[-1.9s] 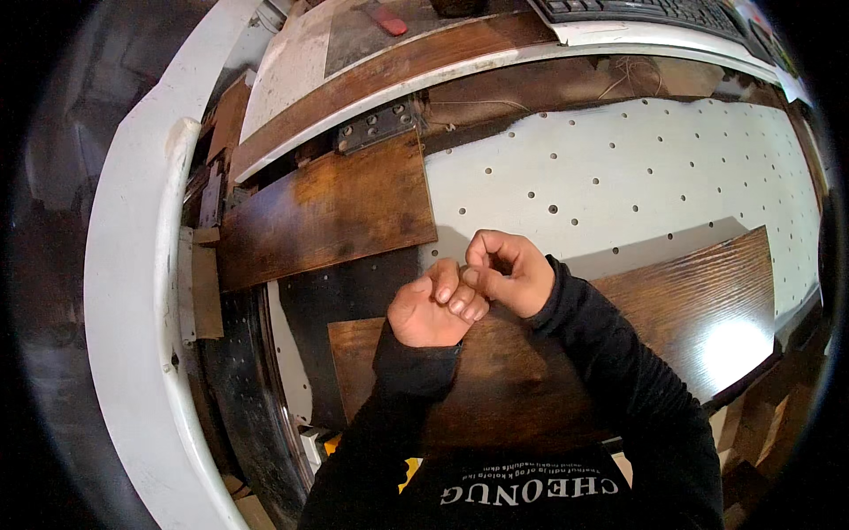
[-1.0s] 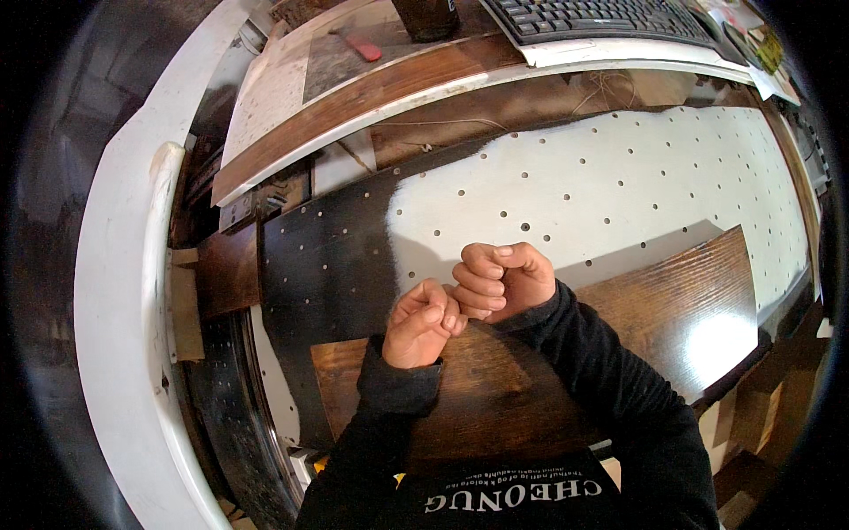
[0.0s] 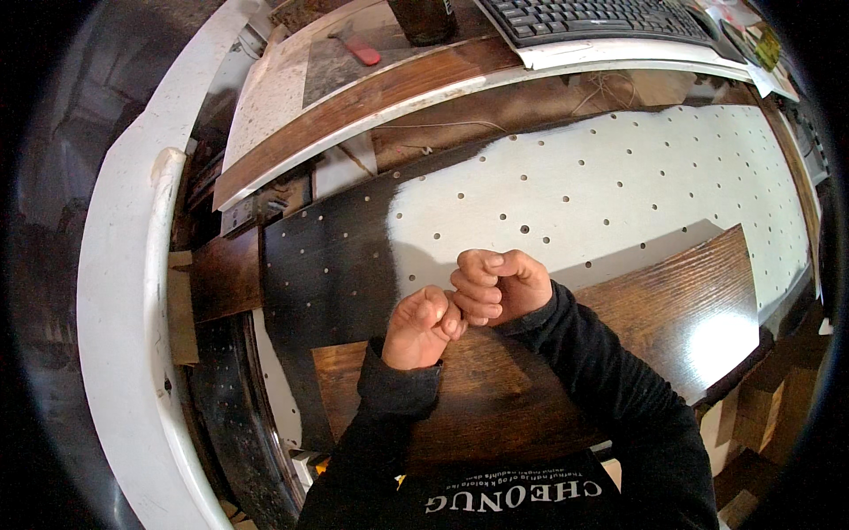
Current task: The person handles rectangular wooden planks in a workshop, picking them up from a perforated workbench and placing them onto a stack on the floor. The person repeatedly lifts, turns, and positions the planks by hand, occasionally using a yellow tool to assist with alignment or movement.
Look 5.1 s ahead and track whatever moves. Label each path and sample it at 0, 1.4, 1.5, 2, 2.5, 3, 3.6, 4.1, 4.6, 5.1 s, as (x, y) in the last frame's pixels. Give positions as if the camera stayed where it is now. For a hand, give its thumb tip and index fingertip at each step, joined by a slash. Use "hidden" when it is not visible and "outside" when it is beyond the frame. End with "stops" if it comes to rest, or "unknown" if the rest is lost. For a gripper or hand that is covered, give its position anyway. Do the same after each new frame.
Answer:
left hand: (425, 299)/(434, 320) (415, 292)/(434, 306) (417, 298)/(433, 303) (408, 302)/(436, 289) (427, 299)/(444, 285) (440, 303)/(447, 277) (414, 294)/(419, 297) (418, 295)/(425, 299) (428, 296)/(441, 285) (435, 297)/(444, 280)
right hand: (490, 257)/(497, 279) (453, 291)/(440, 281) (454, 286)/(441, 280) (452, 284)/(439, 278) (457, 276)/(452, 271) (461, 269)/(458, 266) (448, 282)/(435, 279) (452, 284)/(442, 284) (452, 281)/(439, 278) (454, 278)/(440, 274)

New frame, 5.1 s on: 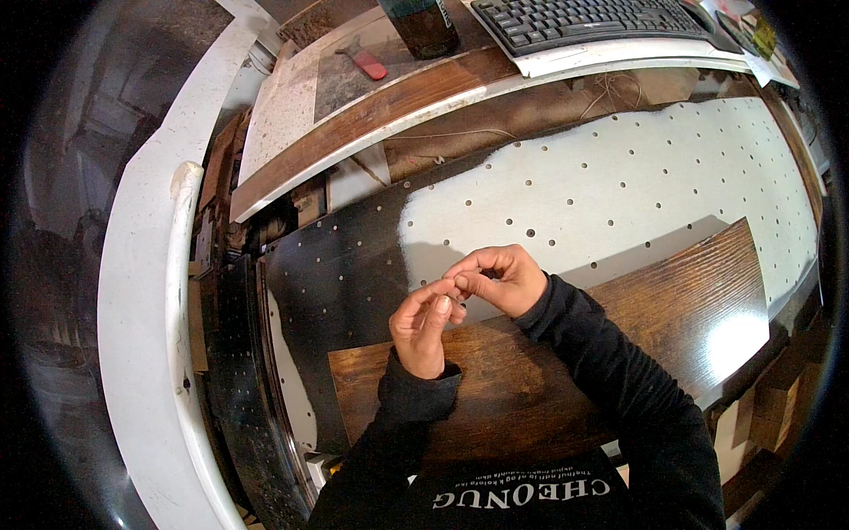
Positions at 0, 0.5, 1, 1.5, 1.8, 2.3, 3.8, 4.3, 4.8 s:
dark brown wooden plank: (426, 200) (426, 200) (426, 200) (426, 200) (426, 200) (426, 200) (426, 200) (426, 200) (453, 207)
yellow air blow gun: hidden hidden hidden outside outside (327, 467) (350, 505) outside hidden
left hand: (443, 300)/(451, 283) (462, 311)/(460, 299) (486, 314)/(477, 316) (303, 454)/(290, 452) unknown
right hand: (461, 281)/(448, 278) (482, 245)/(477, 245) (478, 262)/(489, 224) (473, 252)/(472, 240) (496, 236)/(481, 207) (481, 270)/(464, 221) (466, 275)/(435, 226) (471, 270)/(454, 229) (615, 195)/(638, 161)

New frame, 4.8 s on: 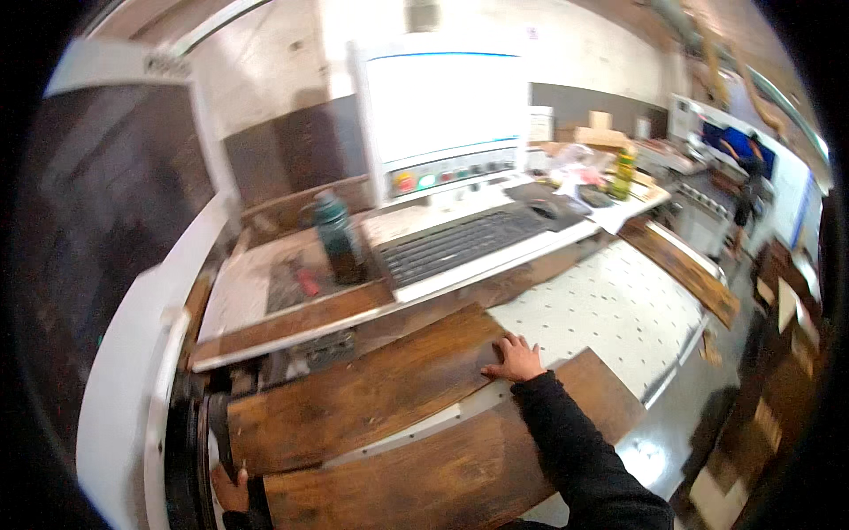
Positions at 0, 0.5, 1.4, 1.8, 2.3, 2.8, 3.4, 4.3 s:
dark brown wooden plank: (365, 391) (390, 383) (694, 340) (726, 313) (694, 273) (686, 260) hidden hidden
dark brown wooden plank: (458, 470) (458, 470) (458, 470) (458, 470) (458, 470) (458, 470) (412, 464) (294, 417)
left hand: (239, 470)/(216, 467) (235, 445)/(233, 454) (567, 308)/(566, 294) (666, 268)/(642, 262) (663, 355)/(657, 336) (515, 461)/(493, 451) outside (248, 458)/(220, 460)
right hand: (484, 370)/(502, 342) (507, 335)/(511, 338) (770, 385)/(767, 375) (777, 392)/(778, 385) (732, 336)/(738, 334) (710, 343)/(721, 328) (587, 408)/(595, 365) (387, 416)/(402, 365)

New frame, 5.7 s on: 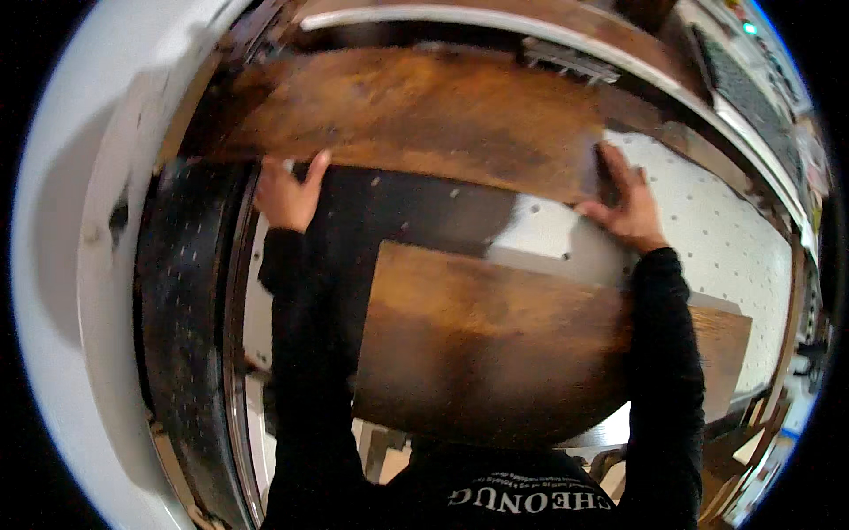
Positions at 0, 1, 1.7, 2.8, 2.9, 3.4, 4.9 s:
dark brown wooden plank: (398, 117) hidden (398, 103) (428, 107) (425, 104) (413, 101) (362, 99)
left hand: (327, 156)/(282, 147) (329, 141)/(276, 128) (358, 165)/(292, 155) (365, 171)/(288, 140) (366, 171)/(291, 139) (359, 167)/(285, 138) (321, 216)/(303, 198)

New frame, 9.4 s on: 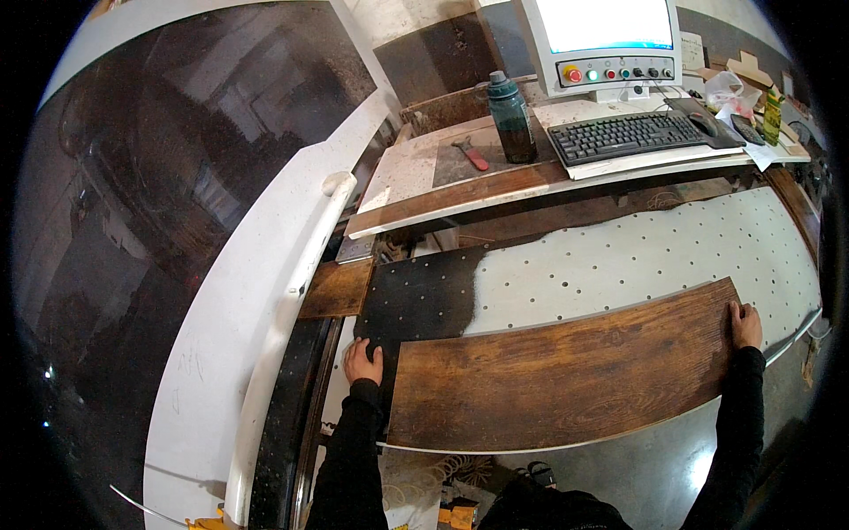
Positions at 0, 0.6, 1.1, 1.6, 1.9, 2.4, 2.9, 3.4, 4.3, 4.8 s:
left hand: (377, 349)/(365, 340) (377, 349)/(365, 340) (376, 348)/(364, 340) (381, 353)/(368, 344) (404, 379)/(384, 380) (403, 377)/(381, 387) (415, 379)/(394, 383) (411, 381)/(399, 392) (406, 380)/(398, 389) (404, 380)/(396, 389)
right hand: (736, 303)/(744, 313) (737, 303)/(743, 312) (737, 303)/(743, 314) (732, 305)/(737, 310) (727, 324)/(729, 310) (727, 331)/(731, 310) (717, 275)/(732, 281) (726, 273)/(733, 292) stops

